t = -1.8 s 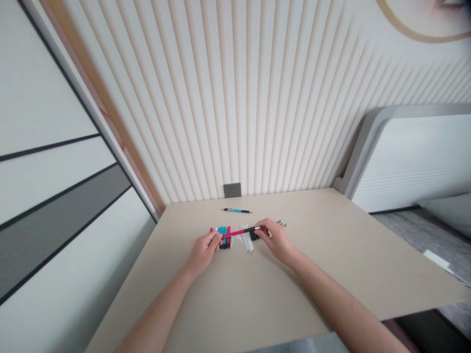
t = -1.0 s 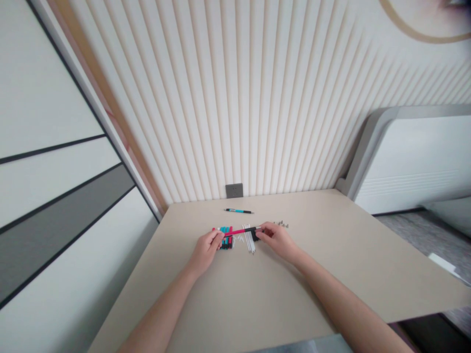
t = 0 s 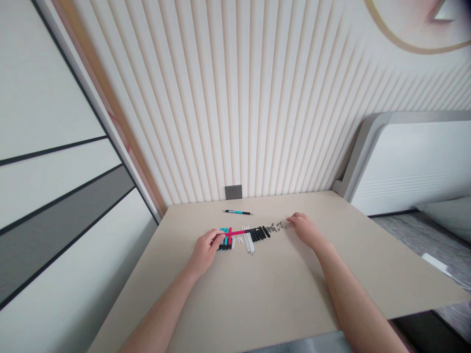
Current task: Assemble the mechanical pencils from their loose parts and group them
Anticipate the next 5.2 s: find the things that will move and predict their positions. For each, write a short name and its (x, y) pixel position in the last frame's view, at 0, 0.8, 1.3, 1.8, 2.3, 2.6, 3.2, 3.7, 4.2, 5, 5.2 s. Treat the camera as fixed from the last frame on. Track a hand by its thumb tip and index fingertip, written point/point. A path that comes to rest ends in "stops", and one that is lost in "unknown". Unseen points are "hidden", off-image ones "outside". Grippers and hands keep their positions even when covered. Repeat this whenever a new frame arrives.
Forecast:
pink pencil barrel: (233, 233) (232, 233) (232, 235) (235, 238) (235, 241) (235, 241) (235, 240) (236, 242) (236, 243) (223, 230) (226, 235)
black pencil grip: (250, 230) (250, 235) (249, 237) (252, 237) (253, 239) (254, 238) (251, 237) (251, 241) (253, 241) (249, 262) (247, 262)
left hand: (224, 236)/(226, 239) (223, 235)/(225, 233) (223, 236)/(225, 235) (228, 244)/(233, 239) (228, 245)/(233, 241) (227, 243)/(230, 246) (227, 244)/(232, 240) (227, 246)/(234, 242) (229, 246)/(233, 244) (217, 233)/(218, 237) (220, 235)/(220, 242)
right hand: (291, 222)/(286, 222) (292, 223)/(283, 219) (256, 239)/(250, 239) (258, 236)/(256, 241) (256, 238)/(259, 248) (254, 241)/(257, 241) (254, 241)/(251, 238) (252, 244)/(248, 242) (252, 242)/(246, 238) (248, 265)/(244, 267) (245, 268)/(240, 257)

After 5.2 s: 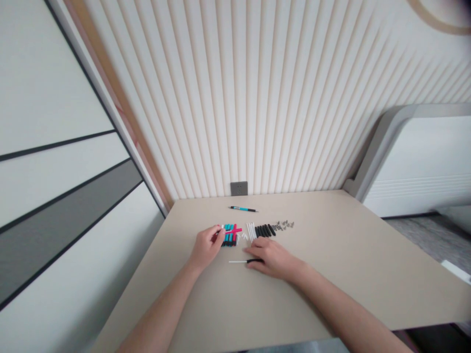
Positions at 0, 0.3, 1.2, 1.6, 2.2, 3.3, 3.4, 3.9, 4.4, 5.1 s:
pink pencil barrel: (230, 231) (238, 247) (227, 228) (213, 220) (204, 226) (213, 234) stops
black pencil grip: (254, 261) (254, 261) (254, 261) (254, 261) (252, 258) (251, 254) (252, 252) (254, 247) (254, 254) (255, 261)
thin white refill tube: (238, 262) (238, 262) (238, 262) (238, 262) (237, 259) (237, 254) (238, 251) (243, 244) (234, 228) (245, 243)
left hand: (225, 231)/(224, 238) (233, 243)/(231, 251) (224, 229)/(225, 230) (209, 221)/(210, 219) (202, 230)/(202, 232) (209, 236)/(209, 241) (214, 230)/(215, 233) (234, 245)/(236, 247) (223, 233)/(225, 235) (235, 242)/(238, 239)
right hand: (249, 265)/(244, 254) (246, 256)/(242, 247) (248, 242)/(244, 239) (252, 249)/(250, 247) (250, 261)/(248, 260) (251, 257)/(248, 256) (252, 255)/(250, 254) (256, 251)/(246, 247) (253, 255)/(246, 254) (253, 247)/(257, 251)

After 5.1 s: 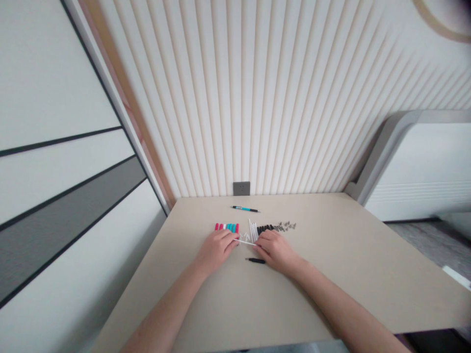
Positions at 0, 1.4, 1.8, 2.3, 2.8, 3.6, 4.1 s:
black pencil grip: (257, 261) (257, 261) (253, 259) (258, 247) (257, 248) (284, 227) (284, 227)
left hand: (237, 241)/(240, 238) (259, 262)/(260, 248) (247, 250)/(248, 245) (245, 250)/(247, 251) (241, 245)/(242, 246) (241, 246)/(241, 250) (241, 247)/(240, 251)
right hand: (255, 247)/(259, 251) (259, 242)/(258, 244) (254, 267)/(258, 259) (257, 252)/(255, 249) (257, 252)/(251, 249) (282, 225)/(282, 231) (281, 226)/(281, 229)

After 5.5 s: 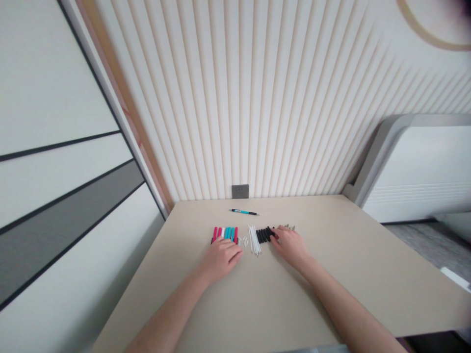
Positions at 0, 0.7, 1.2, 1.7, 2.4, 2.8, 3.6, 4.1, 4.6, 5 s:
left hand: (241, 253)/(240, 257) (241, 253)/(239, 257) (241, 254)/(239, 258) (241, 254)/(240, 258) (241, 254)/(239, 258) (241, 255)/(239, 259) (241, 255)/(239, 258) (241, 255)/(239, 259) (234, 247)/(234, 251) (220, 231)/(223, 223)
right hand: (273, 237)/(272, 236) (274, 235)/(273, 233) (276, 241)/(273, 233) (282, 239)/(276, 233) (275, 236)/(273, 233) (275, 235)/(272, 234) (277, 238)/(272, 234) (278, 238)/(273, 232) (262, 214)/(259, 210) (261, 213)/(258, 215)

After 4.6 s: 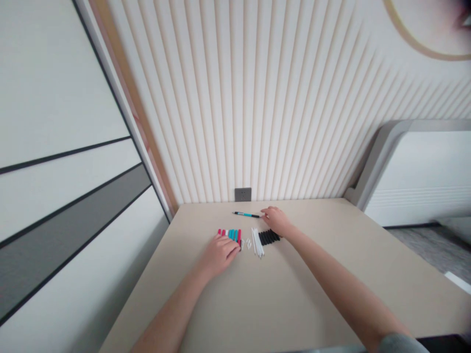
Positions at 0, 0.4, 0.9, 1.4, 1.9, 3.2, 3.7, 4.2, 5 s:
teal pencil barrel: (244, 214) (245, 213) (247, 237) (249, 239) (247, 237) (242, 231) (243, 232) (244, 234) (249, 242)
black pencil grip: (255, 216) (257, 214) (264, 237) (265, 236) (263, 235) (256, 228) (257, 230) (258, 232) (267, 242)
small metal cone tip: (261, 217) (262, 215) (266, 223) (272, 234) (270, 234) (295, 229) (292, 230) hidden hidden
left hand: (238, 249)/(238, 253) (224, 232)/(228, 225) (239, 243)/(239, 237) (239, 241)/(239, 249) (237, 238)/(238, 245) (233, 235)/(233, 238) (234, 236)/(234, 239) (235, 237)/(236, 240) (240, 243)/(239, 253)
right hand: (265, 217)/(262, 213) (264, 216)/(262, 218) (270, 234)/(269, 245) (273, 234)/(269, 239) (269, 236)/(267, 233) (298, 231)/(294, 229) (295, 236)/(291, 233) (289, 230)/(282, 224) (266, 245)/(263, 241)

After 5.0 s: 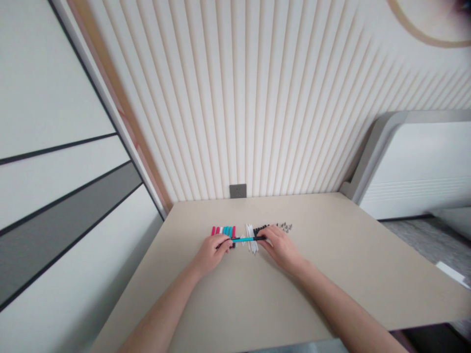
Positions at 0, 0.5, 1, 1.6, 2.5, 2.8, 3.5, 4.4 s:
teal pencil barrel: (241, 239) (240, 239) (241, 240) (241, 240) (244, 241) (243, 239) (236, 230) (230, 226)
thin white refill tube: hidden hidden hidden hidden (246, 245) (245, 243) (244, 237) (256, 235)
left hand: (232, 241)/(232, 251) (230, 239)/(233, 245) (232, 241)/(234, 246) (232, 240)/(235, 244) (234, 241)/(240, 240) (234, 240)/(236, 243) (228, 235)/(230, 234) (225, 232)/(225, 235)
right hand: (259, 241)/(256, 238) (259, 242)/(256, 239) (259, 243)/(257, 237) (258, 243)/(256, 243) (255, 248)/(251, 249) (256, 246)/(252, 246) (264, 236)/(259, 240) (261, 242)/(265, 250)

